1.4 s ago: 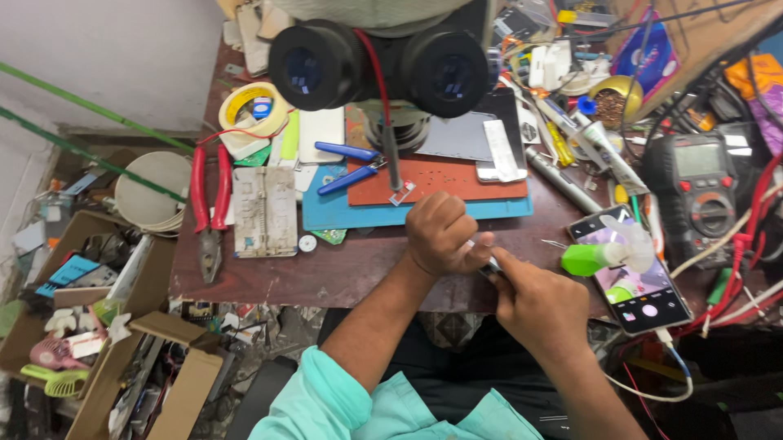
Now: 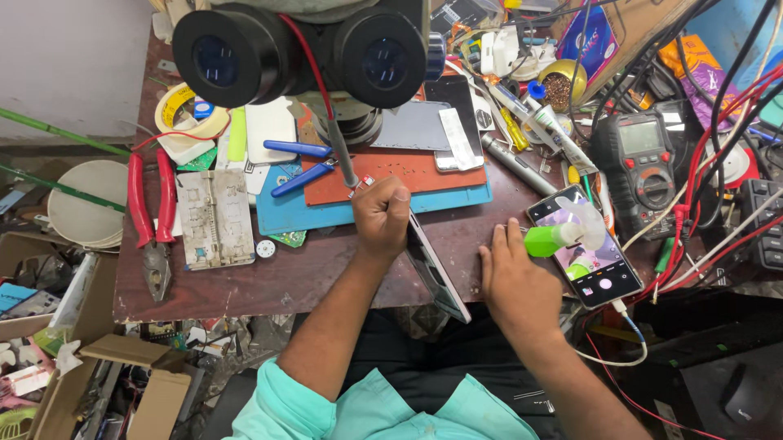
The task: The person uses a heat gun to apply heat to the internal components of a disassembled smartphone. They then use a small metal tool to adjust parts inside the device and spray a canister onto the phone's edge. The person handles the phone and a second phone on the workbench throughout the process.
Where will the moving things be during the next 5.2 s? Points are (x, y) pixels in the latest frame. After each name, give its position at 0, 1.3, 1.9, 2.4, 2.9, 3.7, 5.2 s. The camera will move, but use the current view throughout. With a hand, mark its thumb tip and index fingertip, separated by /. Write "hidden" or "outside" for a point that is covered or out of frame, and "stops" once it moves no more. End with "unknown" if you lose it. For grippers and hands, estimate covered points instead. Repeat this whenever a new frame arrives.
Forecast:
disassembled smartphone: (431, 263) (388, 272) (369, 234) (392, 266) (448, 264) stops
small metal pin tool: (524, 229) hidden (429, 261) (437, 245) (447, 225) (452, 222) (456, 223)
left hand: (404, 187)/(391, 208) (360, 194)/(372, 214) (375, 177)/(386, 206) (356, 199)/(368, 207) (422, 189)/(418, 208) (431, 188)/(421, 207) (431, 183)/(429, 203)
right hand: (486, 253)/(501, 228) (441, 289)/(449, 272) (432, 273)/(431, 262) (428, 274)/(425, 265) (459, 237)/(456, 221) (459, 234)/(459, 223) (467, 232)/(460, 220)

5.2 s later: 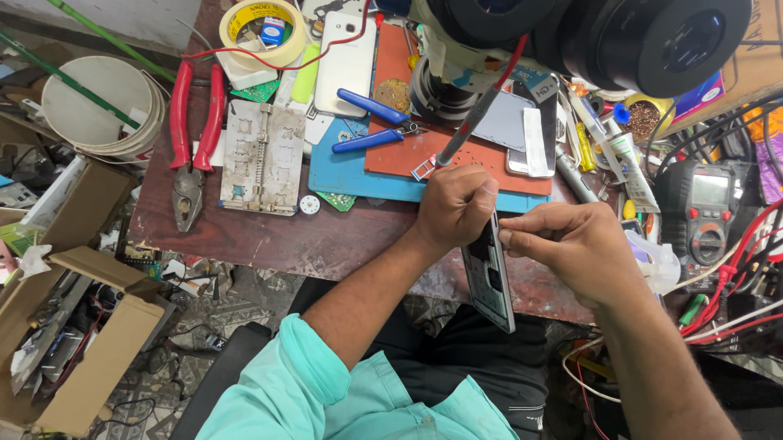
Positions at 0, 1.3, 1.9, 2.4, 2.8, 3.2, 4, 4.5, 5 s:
disassembled smartphone: (488, 266) (491, 267) (468, 267) (482, 278) (499, 274) (500, 284) (493, 269) (487, 269) (485, 264)
small metal pin tool: (499, 229) (464, 384) (504, 254) (519, 259) stops
left hand: (491, 182)/(479, 202) (494, 180)/(474, 201) (460, 176)/(463, 204) (438, 183)/(456, 211) (478, 232)/(466, 221) (519, 267)/(490, 254) (549, 291)/(498, 261) (553, 254)/(519, 270) (549, 243)/(517, 263)
right hand: (510, 241)/(504, 226) (476, 394)/(470, 384) (514, 263)/(508, 248) (500, 327)/(504, 280) (496, 294)/(505, 267) (490, 290)/(500, 264) (496, 289)/(498, 257) (495, 296)/(496, 269) (494, 287)/(498, 278)

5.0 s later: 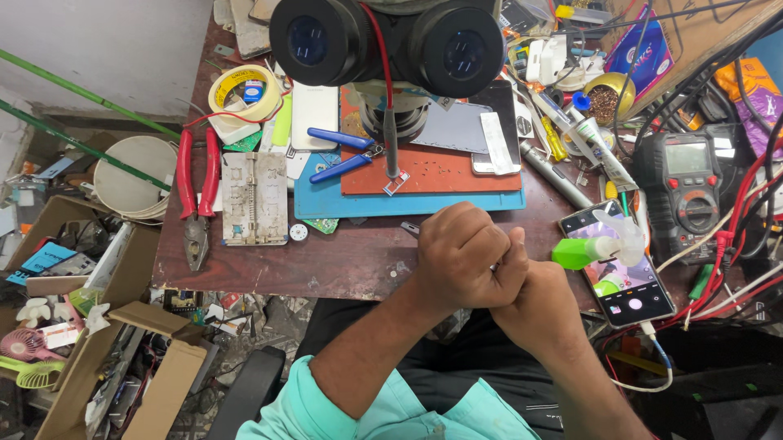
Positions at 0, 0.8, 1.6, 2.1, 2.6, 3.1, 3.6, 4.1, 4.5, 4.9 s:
disassembled smartphone: (471, 263) (485, 276) (469, 269) (469, 253) (463, 257) (456, 246) (457, 249) (462, 238) (466, 273) (442, 273)
left hand: (516, 232)/(488, 256) (491, 223)/(450, 251) (455, 217)/(444, 241) (507, 240)/(462, 243) (479, 234)/(455, 244) (490, 204)/(453, 238) (507, 212)/(456, 242) (507, 208)/(462, 218) (449, 189)/(434, 212) (416, 191)/(411, 218)
right hand: (491, 285)/(494, 275) (480, 281)/(495, 261) (466, 275)/(480, 257) (474, 281)/(482, 254) (471, 277)/(471, 255) (466, 269)/(468, 264) (458, 274)/(460, 265) (472, 263)/(478, 247) (542, 288)/(555, 266) (586, 278)/(643, 243)

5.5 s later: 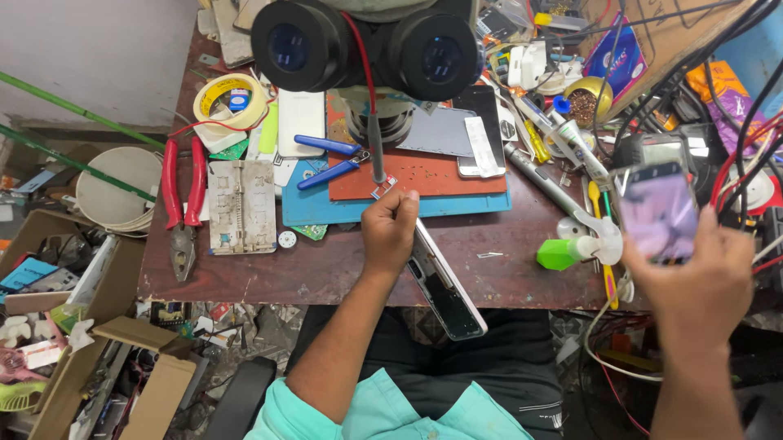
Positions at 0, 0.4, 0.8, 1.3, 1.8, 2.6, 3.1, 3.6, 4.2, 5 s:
disassembled smartphone: (440, 276) (439, 275) (480, 268) (464, 270) (466, 268) (443, 260) (440, 259) (441, 258) (470, 261) (463, 250)
intact smartphone with working screen: (658, 214) (685, 160) (693, 169) stops
white charging cable: (606, 363) (602, 328) (642, 351) stops
left hand: (413, 195)/(405, 223) (413, 195)/(405, 222) (412, 191)/(421, 219) (453, 216)/(427, 230) (467, 219)/(429, 235) (556, 278)/(479, 275) (547, 255)/(489, 270) (545, 255)/(491, 264) (447, 255)/(421, 231) (427, 253)/(404, 252)
right hand: (624, 246)/(695, 227) (683, 179)/(712, 164) (490, 300)/(501, 274) (480, 292)/(479, 282) (480, 288)/(478, 275) (476, 296)/(482, 293) (466, 293)/(471, 287) (463, 294)/(469, 296) (492, 271)/(494, 258) (475, 257)/(487, 233)

